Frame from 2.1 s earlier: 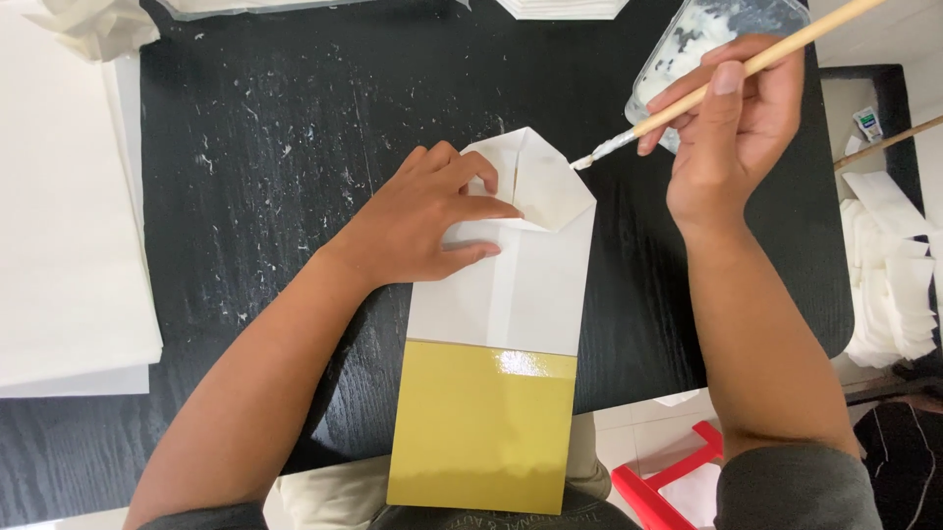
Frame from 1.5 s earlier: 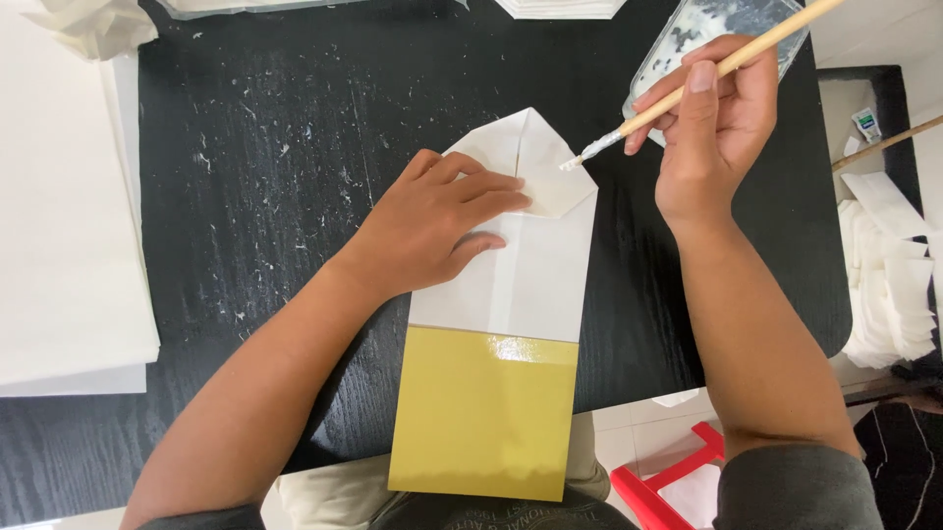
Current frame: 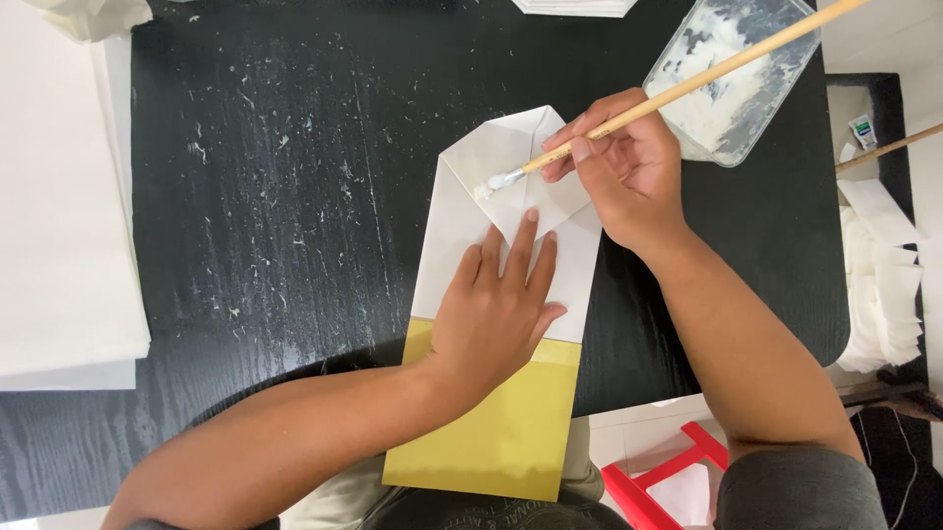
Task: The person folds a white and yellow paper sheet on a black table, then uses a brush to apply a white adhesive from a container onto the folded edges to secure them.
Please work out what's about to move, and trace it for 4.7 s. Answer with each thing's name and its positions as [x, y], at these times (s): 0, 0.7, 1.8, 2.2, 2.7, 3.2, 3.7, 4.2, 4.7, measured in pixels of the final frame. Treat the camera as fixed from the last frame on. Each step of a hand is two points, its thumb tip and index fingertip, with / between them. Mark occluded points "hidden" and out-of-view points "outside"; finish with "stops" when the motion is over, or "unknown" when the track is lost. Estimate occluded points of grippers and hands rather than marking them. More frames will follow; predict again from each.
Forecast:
white and yellow folded paper bag: [494, 302] [495, 299] [496, 296] [496, 295] [494, 298] [486, 281] stops
long wooden glue brush: [670, 96] [663, 100] [681, 95] [665, 98] [647, 106] [669, 89] [648, 95] [659, 92] [715, 75]
left hand: [563, 305]/[546, 237] [566, 306]/[550, 236] [565, 299]/[554, 229] [566, 300]/[557, 229] [564, 308]/[568, 235] [555, 286]/[555, 216] stops
right hand: [570, 143]/[575, 135] [577, 144]/[575, 146] [596, 130]/[598, 126] [592, 132]/[591, 134] [594, 138]/[592, 135] [587, 131]/[586, 130] [587, 132]/[586, 128] [595, 129]/[597, 131] [594, 125]/[596, 119]

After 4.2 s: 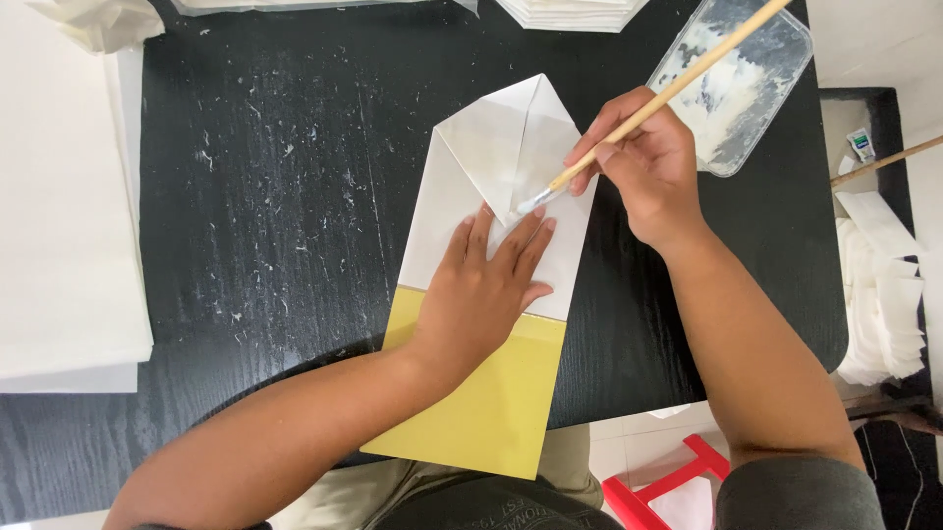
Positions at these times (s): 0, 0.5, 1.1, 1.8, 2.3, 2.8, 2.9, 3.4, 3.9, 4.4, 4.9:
white and yellow folded paper bag: [483, 280] [483, 282] [484, 280] [483, 277] [484, 281] [476, 241] stops
long wooden glue brush: [654, 103] [707, 87] [652, 103] [667, 91] [693, 83] [701, 162] [692, 163] [685, 183] [686, 182] [694, 171] [699, 174]
left hand: [550, 289]/[549, 220] [550, 289]/[550, 221] [549, 286]/[547, 224] [497, 213]/[502, 180] [501, 207]/[506, 179] [460, 166]/[457, 141] stops
right hand: [593, 139]/[594, 141] [592, 134]/[593, 129] [581, 154]/[580, 145] [608, 115]/[614, 112] [623, 108]/[626, 111] [576, 147]/[593, 154] [572, 146]/[588, 151] [559, 167]/[576, 174] [557, 167]/[574, 174] [570, 155]/[584, 163] [569, 153]/[586, 161]

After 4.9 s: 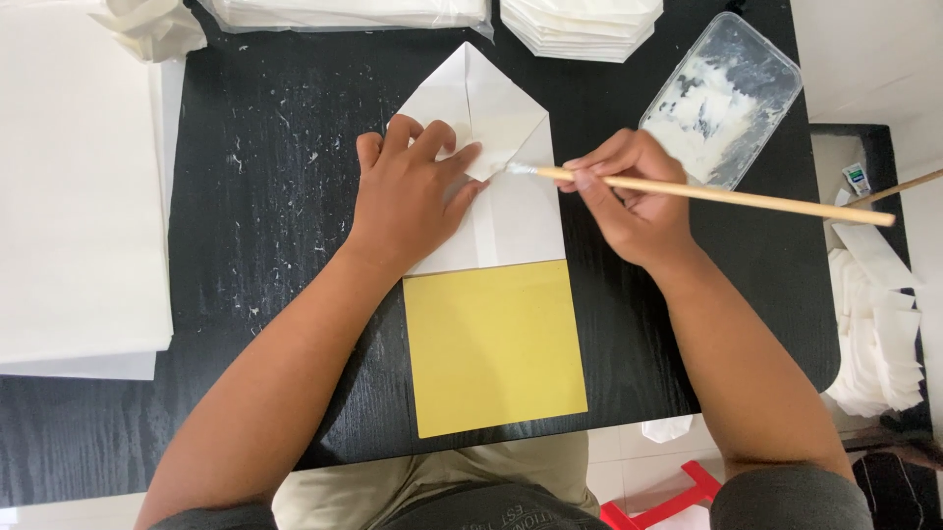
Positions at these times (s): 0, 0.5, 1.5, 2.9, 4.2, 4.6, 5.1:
white and yellow folded paper bag: [485, 249] [484, 250] [479, 251] [478, 250] [498, 272] [516, 302] [518, 301]
long wooden glue brush: [697, 193] [703, 185] [726, 135] [748, 104] stops
clear plastic glue container: [719, 105] [719, 105] [733, 99] [731, 90] stops
left hand: [470, 184]/[471, 157] [473, 182]/[472, 158] [478, 179]/[472, 154] [475, 180]/[469, 150] [483, 205]/[483, 155] [500, 202]/[504, 182] [500, 192]/[504, 171]
right hand: [577, 171]/[592, 178] [588, 159]/[603, 168] [721, 96]/[710, 71] [749, 104]/[756, 43] [541, 204]/[527, 157] [538, 210]/[535, 185] [540, 192]/[537, 167]

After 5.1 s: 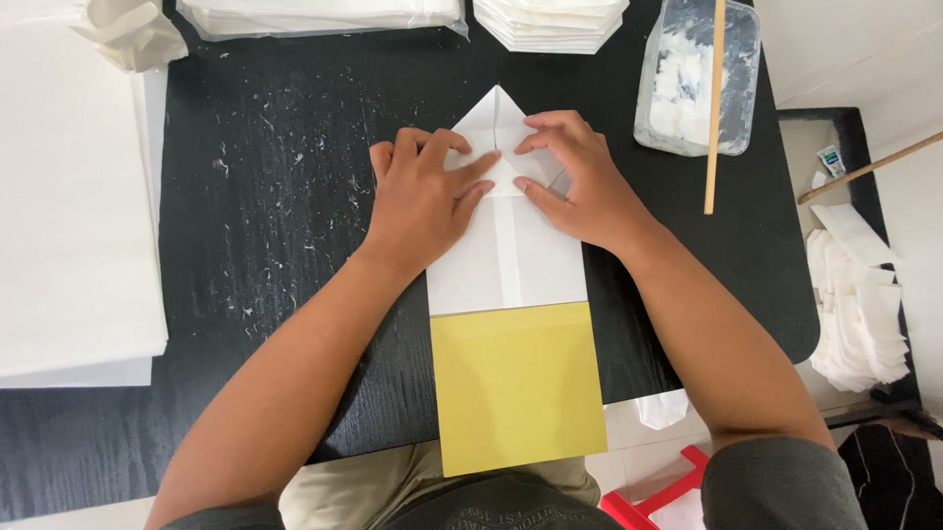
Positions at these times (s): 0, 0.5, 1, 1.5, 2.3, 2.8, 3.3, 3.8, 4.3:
long wooden glue brush: [716, 94] [716, 94] [716, 94] [716, 94] [716, 94] [716, 94] [716, 94] [717, 94] [890, 65]
left hand: [485, 183]/[488, 163] [478, 219]/[470, 195] [504, 220]/[492, 166] [468, 195]/[448, 205] [496, 209]/[486, 177] [501, 215]/[498, 161] [500, 224]/[507, 164] stops
right hand: [523, 181]/[519, 157] [518, 199]/[499, 176] [514, 191]/[497, 165] [500, 207]/[488, 161] [498, 216]/[501, 143] [503, 214]/[513, 130] [809, 50]/[809, 9] [734, 94]/[717, 40] [840, 43]/[831, 15]

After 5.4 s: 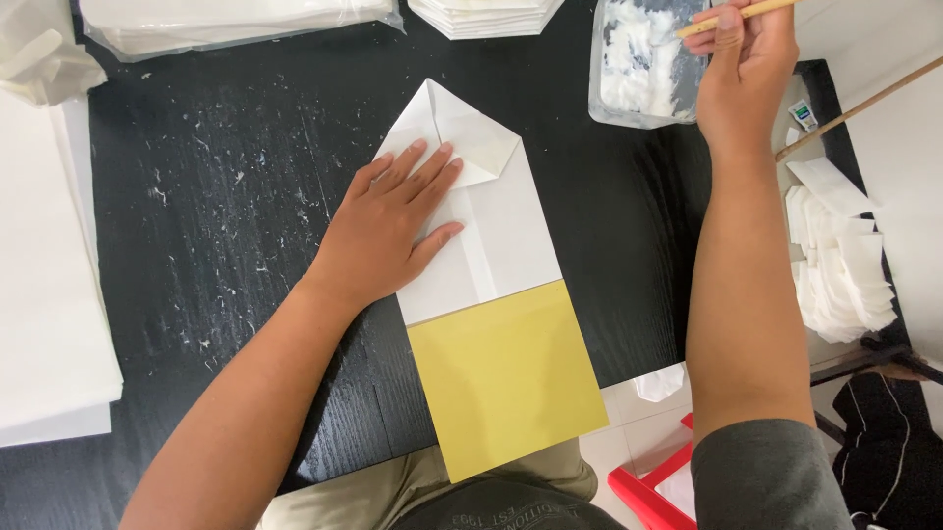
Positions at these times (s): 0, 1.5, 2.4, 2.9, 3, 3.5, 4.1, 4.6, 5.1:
white and yellow folded paper bag: [480, 281] [480, 282] [479, 282] [481, 282] [481, 282] [506, 311] stops
long wooden glue brush: [759, 9] [781, 7] [772, 10] [818, 3] [817, 1] [735, 38] [638, 104] [587, 74] [550, 98]
left hand: [457, 225]/[459, 163] [457, 224]/[459, 162] [456, 225]/[458, 163] [456, 223]/[452, 152] [458, 225]/[438, 146] [478, 276]/[438, 189] [526, 259]/[500, 170] stops
right hand: [733, 5]/[719, 5] [744, 1]/[733, 6] [745, 10]/[727, 2] outside outside [721, 22]/[718, 25] [555, 124]/[571, 110] [475, 113]/[481, 85] [458, 135]/[474, 102]

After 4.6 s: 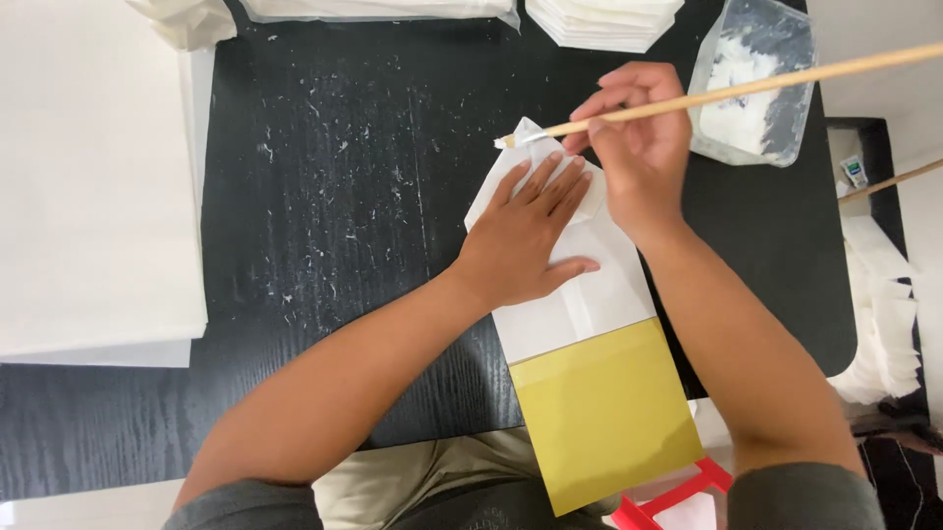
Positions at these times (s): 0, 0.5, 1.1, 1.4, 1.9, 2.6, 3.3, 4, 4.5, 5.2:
long wooden glue brush: [722, 94] [678, 112] [696, 121] [697, 129] [706, 140] [691, 159] [723, 134] [729, 131] [728, 137] [726, 147]
right hand: [590, 116]/[604, 90] [568, 135]/[589, 106] [576, 131]/[599, 106] [568, 143]/[586, 118] [573, 133]/[586, 112] [564, 153]/[577, 121] [603, 113]/[620, 97] [597, 116]/[615, 94] [591, 122]/[602, 106] [605, 122]/[611, 111]

